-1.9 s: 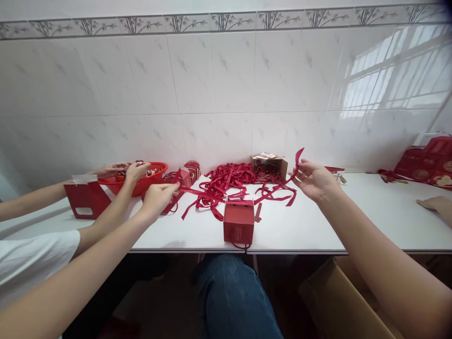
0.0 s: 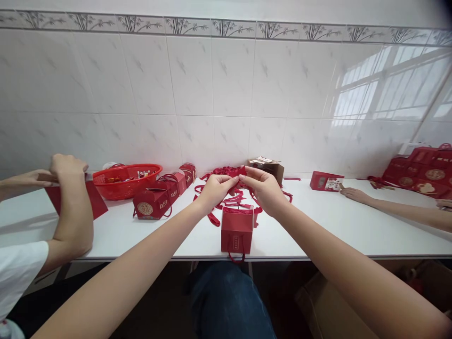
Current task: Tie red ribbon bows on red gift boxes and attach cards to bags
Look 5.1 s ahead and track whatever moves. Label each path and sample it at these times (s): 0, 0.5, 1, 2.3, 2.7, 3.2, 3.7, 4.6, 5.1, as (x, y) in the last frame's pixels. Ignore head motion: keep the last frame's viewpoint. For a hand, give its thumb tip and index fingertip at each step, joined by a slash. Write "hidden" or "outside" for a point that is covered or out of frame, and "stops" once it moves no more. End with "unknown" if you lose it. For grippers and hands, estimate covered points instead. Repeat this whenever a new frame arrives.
red satin ribbon: (237, 181) (229, 187) (230, 189) (235, 191) (237, 190) (238, 199) (237, 207) (236, 218) (237, 216)
left hand: (242, 177)/(237, 190) (226, 180)/(230, 185) (234, 180)/(237, 184) (234, 186)/(232, 183) (227, 191)/(227, 183) (195, 194)/(198, 187) (187, 215)/(189, 208) (180, 232)/(182, 225) (212, 220)/(209, 213)
right hand: (240, 177)/(240, 167) (246, 186)/(238, 189) (248, 188)/(237, 192) (245, 189)/(241, 192) (256, 191)/(248, 191) (276, 196)/(274, 195) (283, 223)/(282, 224) (303, 239)/(301, 241) (276, 218)/(274, 215)

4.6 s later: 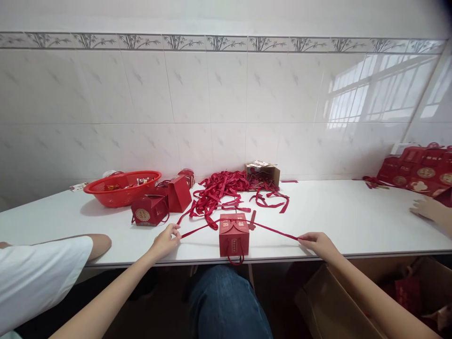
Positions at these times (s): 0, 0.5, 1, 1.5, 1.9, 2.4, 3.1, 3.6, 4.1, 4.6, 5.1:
red gift box with cord handles: (234, 235) (234, 234) (231, 234) (227, 227) (225, 227) (225, 230) (227, 234) (231, 239) (229, 236) (237, 242) (237, 244)
red satin ribbon: (234, 220) (234, 218) (232, 216) (227, 209) (225, 210) (226, 212) (226, 218) (229, 224) (227, 222) (231, 222) (234, 221)
left hand: (180, 235)/(181, 229) (209, 222)/(207, 216) (226, 221)/(222, 213) (219, 208)/(211, 203) (217, 208)/(210, 204) (217, 214)/(205, 205) (218, 212)/(211, 215) (219, 220)/(214, 228) (217, 242)/(209, 247) (225, 225)/(236, 221) (228, 227)/(234, 231)
right hand: (299, 238)/(298, 241) (271, 219)/(270, 216) (240, 223)/(241, 219) (239, 216)/(233, 210) (237, 216)/(230, 211) (237, 221)/(231, 216) (236, 218)/(242, 222) (242, 221)/(252, 218) (252, 216)/(253, 227) (229, 223)/(233, 229) (236, 229)/(240, 228)

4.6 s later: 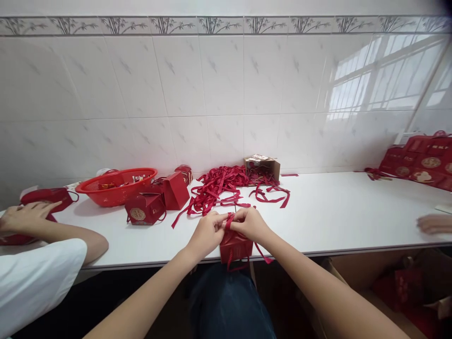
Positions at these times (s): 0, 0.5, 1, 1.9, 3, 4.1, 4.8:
red gift box with cord handles: (236, 245) (235, 247) (234, 244) (235, 241) (231, 242) (366, 167) (366, 167)
left hand: (223, 225)/(234, 220) (226, 227)/(232, 232) (228, 222)/(231, 223) (228, 210)/(227, 216) (206, 217)/(209, 212) (203, 226)/(205, 220) (192, 215)/(189, 205)
right hand: (227, 224)/(232, 229) (234, 230)/(239, 228) (235, 225)/(234, 228) (248, 215)/(250, 220) (234, 254)/(232, 223) (320, 220)/(333, 218) (275, 218)/(285, 209)

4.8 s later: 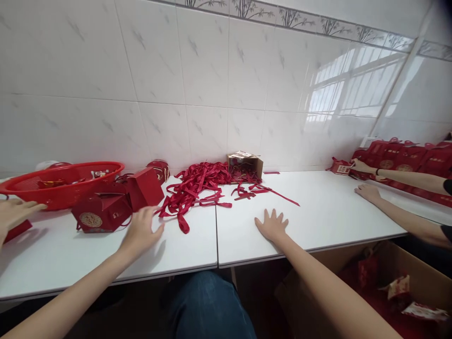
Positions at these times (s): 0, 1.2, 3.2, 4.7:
red paper gift bag: (145, 188) (183, 188) (206, 205) (201, 209)
left hand: (164, 220)/(160, 209) (181, 192)/(173, 179) (205, 213)/(213, 210) (194, 192)/(196, 196)
right hand: (257, 218)/(267, 208) (222, 204)/(228, 190) unknown

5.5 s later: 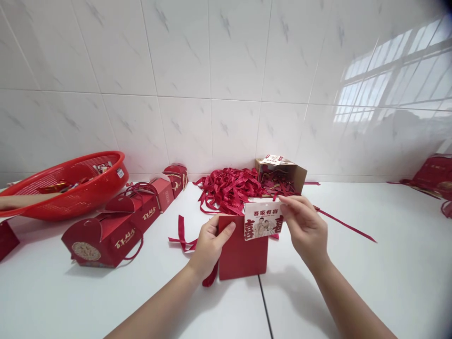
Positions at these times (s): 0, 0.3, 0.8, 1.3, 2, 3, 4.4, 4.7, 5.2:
white illustrated wedding card: (263, 219) (285, 204) (266, 212) (274, 211) (275, 213) (242, 235) (231, 232) stops
left hand: (235, 222)/(236, 222) (236, 223)/(237, 223) (237, 224)/(239, 223) (237, 225)/(239, 224) (238, 224)/(239, 224) (235, 222)/(228, 219) stops
right hand: (287, 207)/(283, 196) (314, 203)/(318, 190) (293, 210)/(290, 198) (298, 206)/(299, 192) (294, 207)/(293, 192) (247, 225)/(248, 212) (240, 225)/(244, 203) (273, 209)/(266, 199) (266, 224)/(259, 214)

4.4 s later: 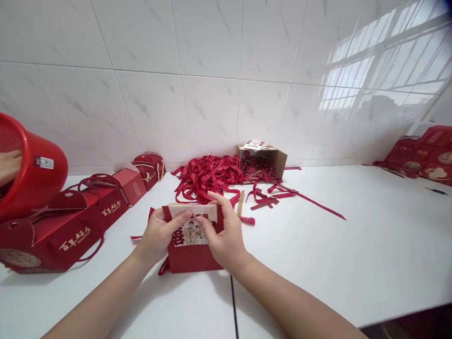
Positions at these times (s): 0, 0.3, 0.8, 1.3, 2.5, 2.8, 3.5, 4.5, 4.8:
red paper gift bag: (196, 241) (200, 238) (200, 239) (198, 240) (197, 246) (183, 240) (171, 234) (195, 260) (196, 261)
white illustrated wedding card: (194, 225) (196, 223) (195, 223) (195, 224) (200, 234) (199, 233) (204, 239) (198, 239) (197, 241)
red and gold twist tie: (241, 202) (241, 202) (239, 207) (242, 202) (231, 208) (224, 217) (209, 233) (203, 225) (197, 228)
left hand: (193, 211)/(193, 208) (194, 209)/(192, 208) (194, 210)/(192, 209) (194, 211)/(193, 209) (196, 223)/(199, 221) (193, 239)/(208, 239) (200, 243)/(221, 241) (199, 222)/(201, 221) (199, 224)/(204, 222)
right hand: (202, 217)/(207, 193) (248, 196)/(241, 187) (243, 212)/(236, 203) (243, 202)/(237, 198) (234, 202)/(228, 197) (236, 211)/(225, 214) (226, 228)/(209, 235) (219, 228)/(206, 227) (215, 229)/(199, 229)

